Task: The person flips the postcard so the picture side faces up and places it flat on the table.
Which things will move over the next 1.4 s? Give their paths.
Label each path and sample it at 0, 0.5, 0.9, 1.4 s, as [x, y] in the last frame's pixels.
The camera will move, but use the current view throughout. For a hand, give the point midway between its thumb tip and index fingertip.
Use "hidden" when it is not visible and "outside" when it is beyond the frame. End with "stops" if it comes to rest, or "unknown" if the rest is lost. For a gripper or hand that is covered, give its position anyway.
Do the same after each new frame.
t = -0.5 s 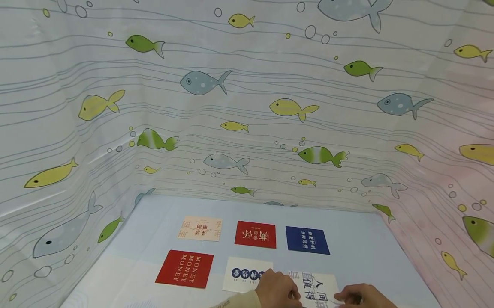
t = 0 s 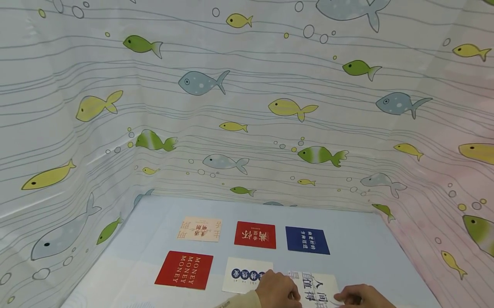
left hand: [297, 305] [297, 298] [296, 295] [296, 294]
right hand: [331, 307] [329, 301] [329, 301] [330, 295]

